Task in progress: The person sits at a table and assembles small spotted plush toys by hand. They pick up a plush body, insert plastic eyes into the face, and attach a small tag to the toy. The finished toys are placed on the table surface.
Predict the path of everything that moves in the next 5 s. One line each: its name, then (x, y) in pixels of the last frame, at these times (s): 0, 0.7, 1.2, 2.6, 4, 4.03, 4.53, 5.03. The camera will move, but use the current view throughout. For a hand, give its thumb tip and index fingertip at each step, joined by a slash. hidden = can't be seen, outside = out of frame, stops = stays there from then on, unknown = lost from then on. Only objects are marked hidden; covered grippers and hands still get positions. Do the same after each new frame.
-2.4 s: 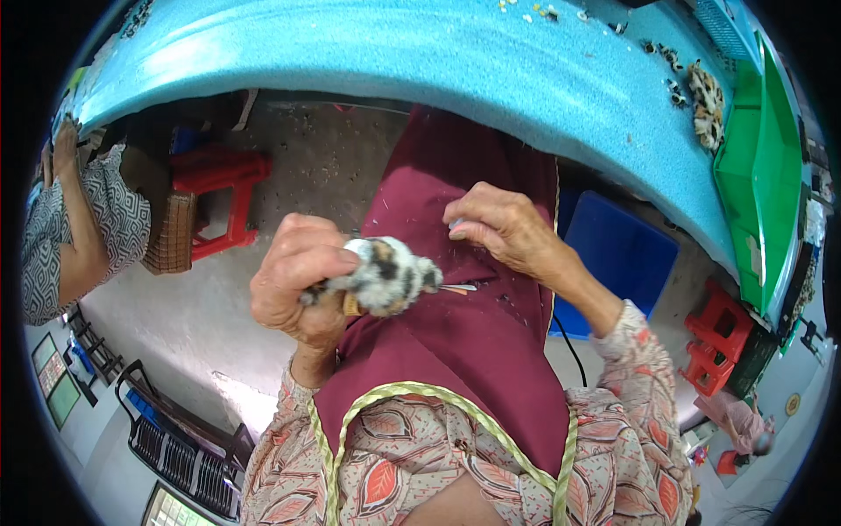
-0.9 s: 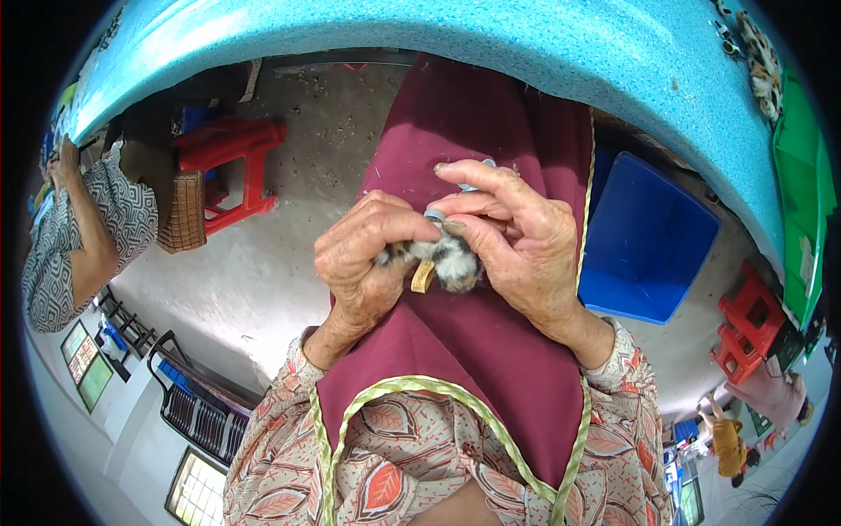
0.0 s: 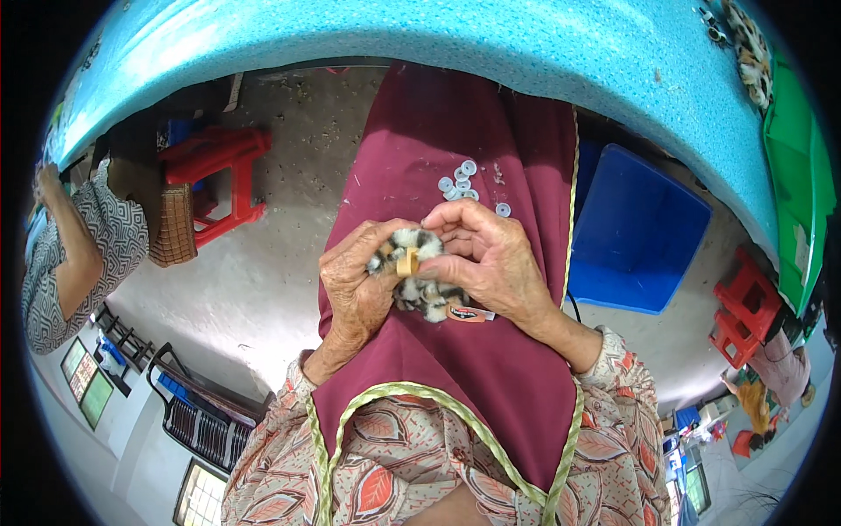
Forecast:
spotted plush toy with orange tag: (420, 274) (408, 273) (407, 260) (425, 287) (394, 248) (398, 245) (402, 252) (413, 245)
black plastic eye: hidden hidden hidden hidden outside outside (442, 247) (439, 237)
left hand: (408, 257)/(409, 225) (405, 252)/(399, 225) (405, 242)/(400, 221) (425, 297)/(435, 254) (392, 260)/(394, 216) (394, 254)/(398, 211) (408, 245)/(412, 218) (420, 254)/(417, 231)
right hand: (421, 270)/(425, 227) (407, 255)/(419, 236) (445, 220)/(431, 217) (446, 240)/(444, 252) outside outside (452, 247)/(450, 222) (446, 248)/(447, 229)

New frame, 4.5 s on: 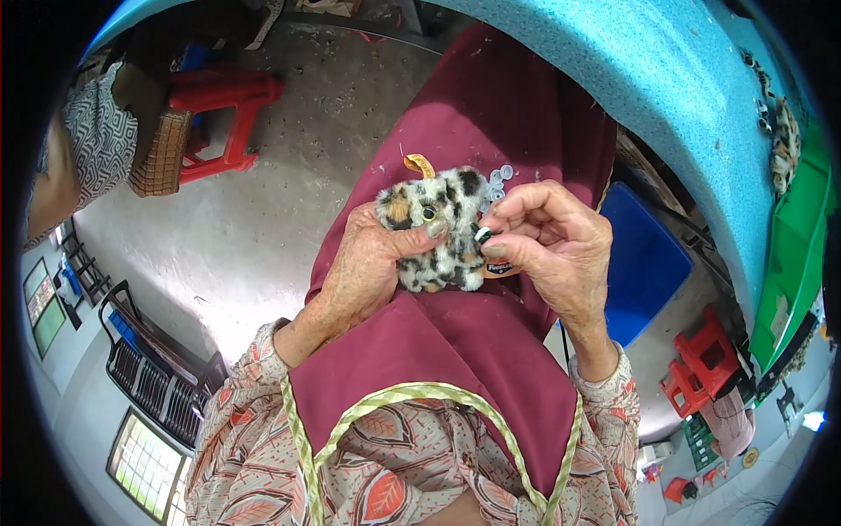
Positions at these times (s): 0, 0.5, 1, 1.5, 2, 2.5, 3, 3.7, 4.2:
spotted plush toy with orange tag: (434, 231) (441, 227) (446, 255) (453, 274) (458, 286) (413, 327) (402, 309) (426, 316) (422, 307)
translucent plastic washer: (531, 212) (531, 212) (531, 212) (531, 212) (531, 212) (531, 212) (531, 212) (484, 237) (440, 261)
left hand: (445, 225)/(451, 199) (447, 237)/(448, 213) (457, 260)/(460, 241) (462, 279)/(470, 260) (456, 286)/(456, 258) (440, 328)/(420, 298) (424, 298)/(415, 271) (437, 322)/(445, 305) (438, 316)/(442, 289)
right hand: (492, 238)/(500, 213) (479, 238)/(486, 219) (469, 268)/(478, 254) (491, 249)/(492, 233) (468, 270)/(467, 241) (452, 327)/(456, 311) (430, 311)/(446, 304) (533, 218)/(527, 203) (455, 266)/(454, 219)

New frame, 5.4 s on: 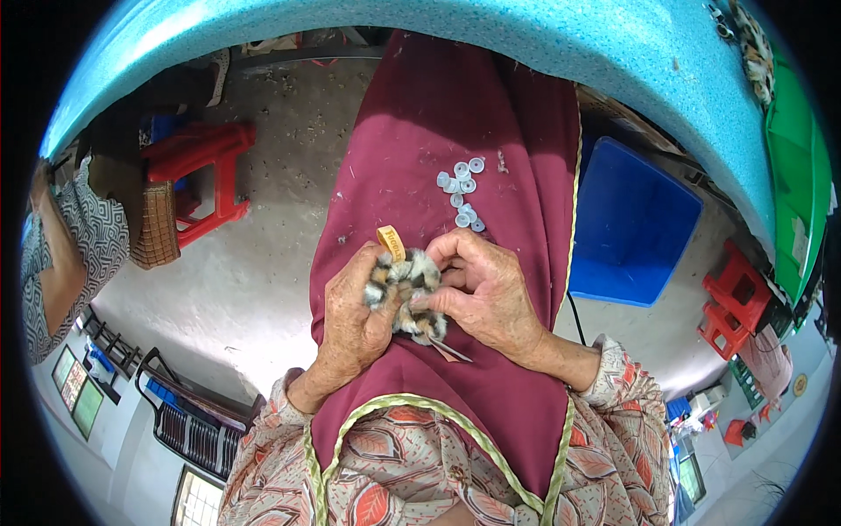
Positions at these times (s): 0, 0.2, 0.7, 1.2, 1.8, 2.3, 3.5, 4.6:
spotted plush toy with orange tag: (407, 292) (404, 294) (408, 282) (420, 286) (433, 303) (429, 314) (424, 320) (429, 295)
black plastic eye: hidden hidden hidden hidden (451, 291) (442, 309) (440, 329) (455, 284)
left hand: (402, 285)/(392, 255) (404, 290)/(391, 262) (410, 274)/(393, 248) (385, 283)/(417, 265) (413, 289)/(421, 263) (405, 314)/(437, 281) (407, 324)/(437, 300) (409, 269)/(428, 255)
right hand: (417, 299)/(426, 265) (415, 297)/(429, 270) (431, 260)/(426, 246) (443, 244)/(446, 234) (444, 266)/(437, 240) (451, 281)/(453, 262) (459, 294)/(464, 278) (466, 248)/(462, 230)

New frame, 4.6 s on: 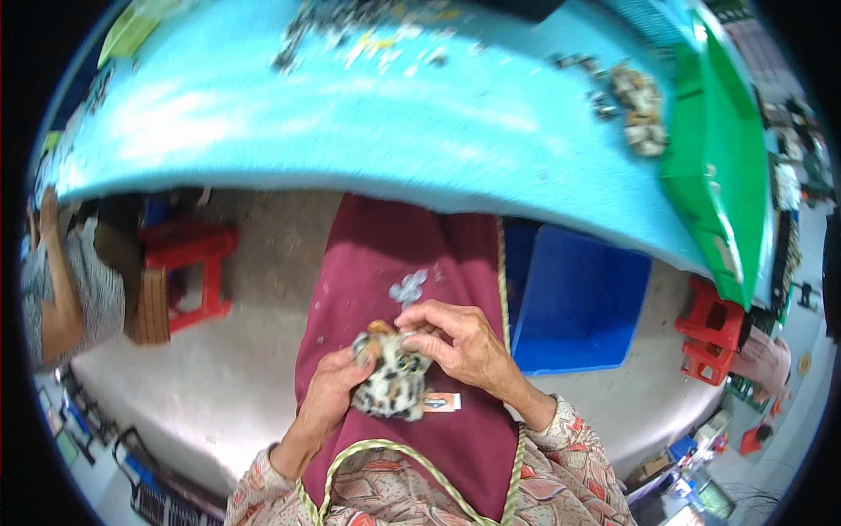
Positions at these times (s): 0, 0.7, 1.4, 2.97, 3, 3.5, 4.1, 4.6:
spotted plush toy with orange tag: (392, 373) (390, 357) (382, 353) (387, 360) (387, 360) (388, 380) (384, 415) (399, 420)
black plastic eye: (410, 364) (406, 353) (403, 343) hidden hidden hidden hidden hidden
left hand: (375, 355)/(390, 346) (369, 339)/(386, 330) (361, 332)/(382, 328) (385, 378)/(377, 349) (385, 377)/(377, 349) (380, 393)/(383, 375) (378, 410)/(377, 397) (388, 412)/(394, 401)
right hand: (415, 336)/(411, 324) (582, 67)/(579, 53) (430, 318)/(420, 305) (393, 359)/(392, 354) (392, 359)/(391, 354) (402, 372)/(393, 355) (414, 424)/(409, 411) (431, 307)/(430, 300)

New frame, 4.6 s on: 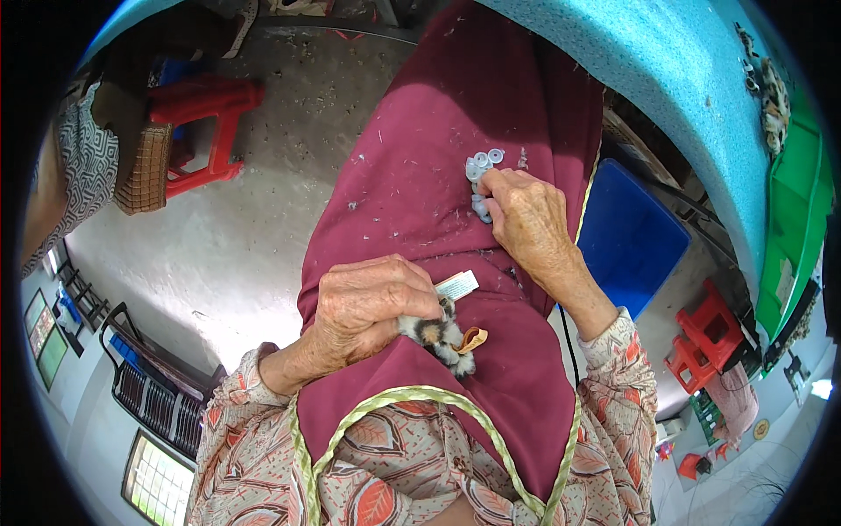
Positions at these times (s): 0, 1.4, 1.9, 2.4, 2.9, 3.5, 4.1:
spotted plush toy with orange tag: (436, 335) (437, 322) (437, 317) (441, 307) (437, 301) stops
left hand: (422, 321)/(437, 309) (422, 321)/(420, 302) (425, 310)/(421, 293) (424, 298)/(425, 286) (424, 294)/(432, 255) (427, 306)/(433, 271) (429, 315)/(426, 273)
right hand: (492, 199)/(495, 190) (441, 294)/(429, 280) (440, 280)/(427, 269) (441, 272)/(426, 266) (442, 272)/(445, 267) (432, 335)/(449, 284) (436, 326)/(440, 279)

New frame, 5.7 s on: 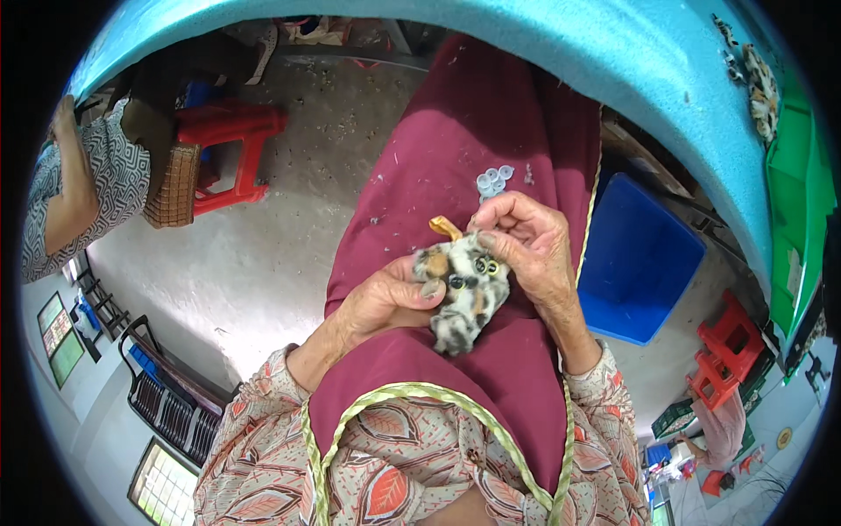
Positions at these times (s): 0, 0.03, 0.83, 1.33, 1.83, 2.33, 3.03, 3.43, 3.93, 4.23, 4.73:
spotted plush toy with orange tag: (464, 287) (463, 283) (466, 238) (468, 223) outside outside outside stops
spotted plush body with yellow loop: hidden hidden (803, 200) (803, 200) (787, 181) hidden (545, 124) (515, 164) (482, 187) (488, 179) (507, 163)
left hand: (437, 289)/(470, 259) (436, 283)/(467, 253) (463, 267)/(477, 207) (456, 252)/(488, 208) outside outside (524, 82)/(538, 70) (477, 89)/(510, 114) outside outside outside
right hand: (478, 236)/(477, 225) (479, 236)/(478, 225) (496, 244)/(494, 230) (637, 245)/(635, 229) (780, 188)/(788, 163) unknown

